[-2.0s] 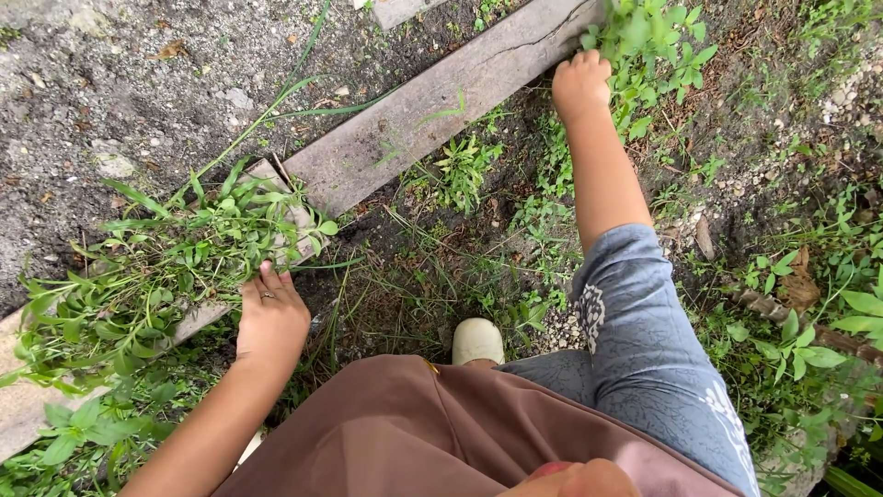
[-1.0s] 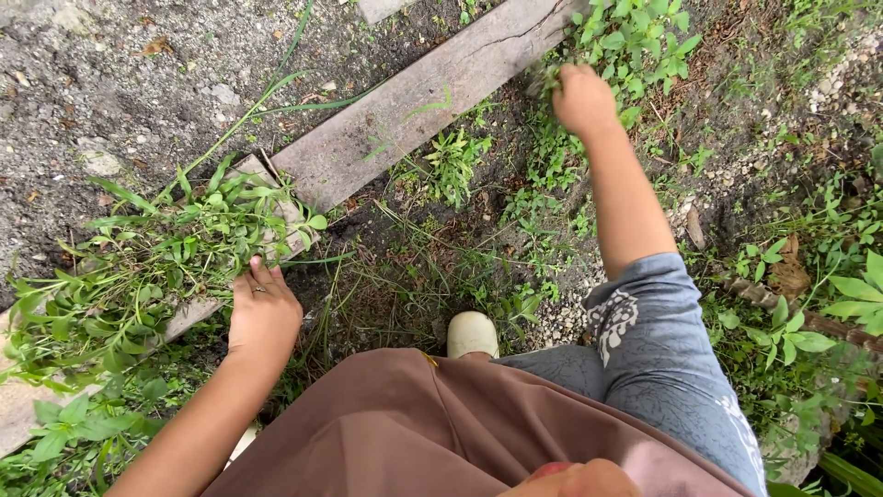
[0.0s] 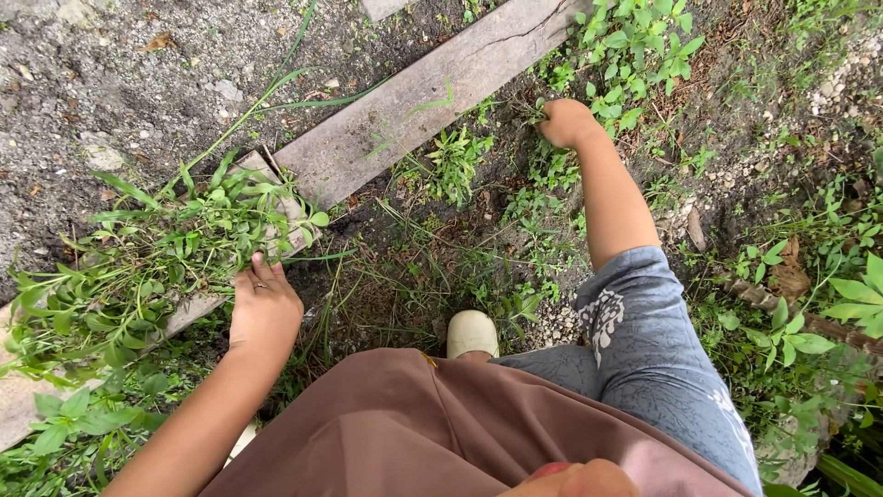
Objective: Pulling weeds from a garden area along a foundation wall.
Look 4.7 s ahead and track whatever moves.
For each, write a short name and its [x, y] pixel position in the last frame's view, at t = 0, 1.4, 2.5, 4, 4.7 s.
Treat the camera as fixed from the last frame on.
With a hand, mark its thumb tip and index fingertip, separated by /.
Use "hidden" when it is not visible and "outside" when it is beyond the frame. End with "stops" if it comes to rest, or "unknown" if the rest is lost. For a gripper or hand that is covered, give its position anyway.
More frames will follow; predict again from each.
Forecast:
handful of green weeds with roots: [531, 110] [551, 134] [542, 125] [452, 77] hidden
left hand: [270, 295]/[270, 262] [268, 297]/[269, 266] [268, 295]/[269, 265] [285, 291]/[287, 254] [289, 290]/[290, 256]
right hand: [540, 126]/[549, 122] [543, 151]/[566, 148] [532, 129]/[561, 133] [451, 97]/[459, 88] [241, 242]/[190, 176]

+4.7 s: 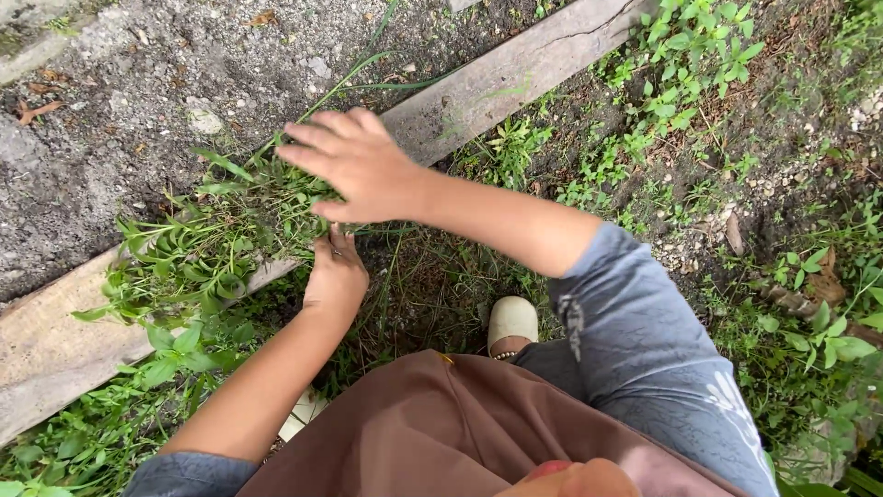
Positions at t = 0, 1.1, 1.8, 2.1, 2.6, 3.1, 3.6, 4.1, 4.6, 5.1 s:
small tuft of green weeds: hidden [530, 137] [522, 150] [524, 151] [554, 109] [534, 109] [534, 118] [532, 126] [357, 143] hidden
right hand: [315, 211]/[279, 145] [527, 144]/[535, 143] [512, 154]/[527, 170] [515, 161]/[533, 177] [556, 133]/[563, 138] [530, 116]/[548, 118] [528, 127]/[544, 120] [535, 136]/[539, 134] [375, 162]/[393, 151] [338, 187]/[311, 138]

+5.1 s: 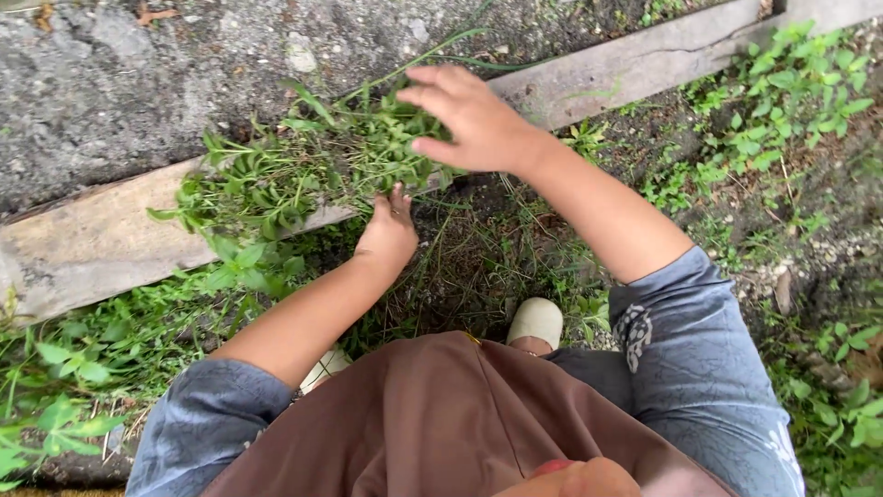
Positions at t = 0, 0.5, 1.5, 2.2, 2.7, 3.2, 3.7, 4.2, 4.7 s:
left hand: [386, 236]/[402, 206] [381, 237]/[394, 206] [369, 234]/[377, 207] stops
right hand: [416, 153]/[403, 100] [675, 129]/[674, 142] [631, 195]/[642, 194] [653, 193]/[650, 188] [643, 182]/[648, 184] [647, 174]/[664, 162] [657, 165]/[660, 168] [677, 174]/[682, 174] [664, 156]/[671, 145]

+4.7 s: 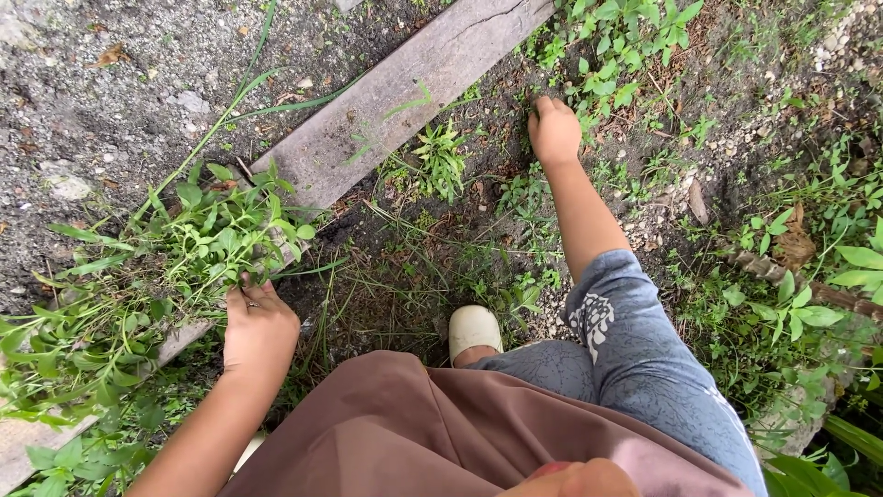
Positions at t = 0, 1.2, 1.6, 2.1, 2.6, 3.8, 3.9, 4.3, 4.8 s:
right hand: [534, 115]/[536, 102] [522, 113]/[524, 112] [577, 82]/[576, 80] [537, 88]/[541, 79] [528, 100]/[521, 84] [528, 106]/[533, 106] [530, 99]/[535, 99] [282, 175]/[269, 165] [307, 240]/[284, 201]

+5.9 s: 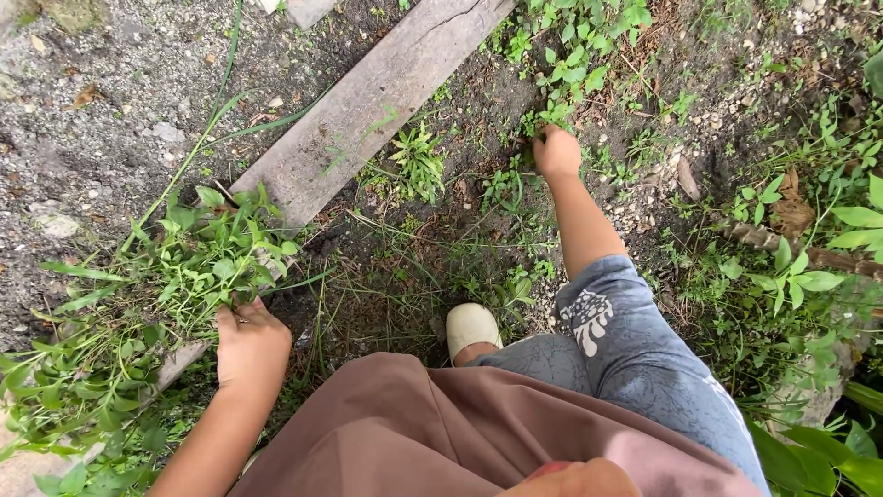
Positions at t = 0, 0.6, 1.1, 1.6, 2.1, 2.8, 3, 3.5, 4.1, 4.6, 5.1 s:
right hand: [537, 142]/[542, 136] [564, 123]/[567, 126] [517, 136]/[529, 123] [513, 133]/[530, 115] [524, 124]/[529, 123] [554, 108]/[557, 112] [551, 125]/[558, 121] [512, 136]/[521, 131] [505, 132]/[510, 118] [517, 131]/[522, 129] [502, 136]/[511, 133]

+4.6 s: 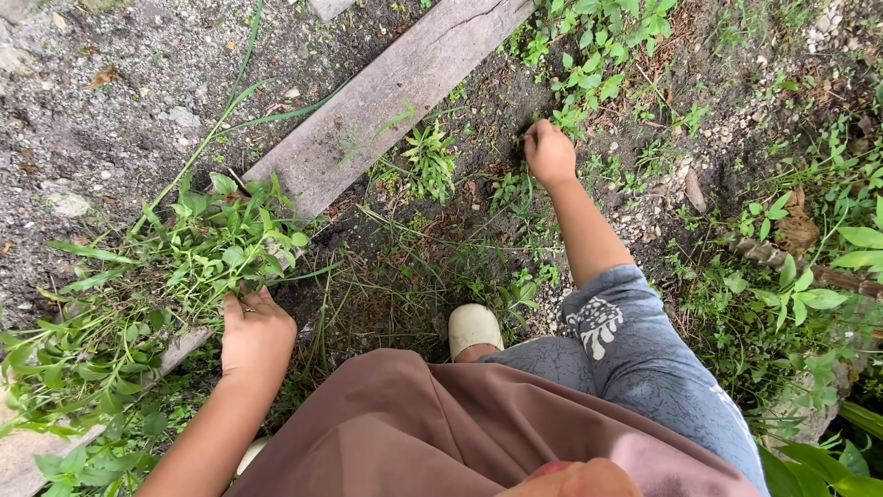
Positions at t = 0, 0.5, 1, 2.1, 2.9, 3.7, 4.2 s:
left hand: [258, 312]/[256, 288] [257, 311]/[254, 287] [259, 311]/[254, 288] [255, 317]/[253, 291] [254, 320]/[251, 294] [251, 324]/[246, 298] [375, 245]/[365, 204]
right hand: [530, 133]/[534, 131] [514, 138]/[523, 135] [577, 157]/[580, 161] [555, 163]/[554, 164] [530, 169]/[536, 158] [517, 173]/[526, 163] [546, 197]/[543, 198]

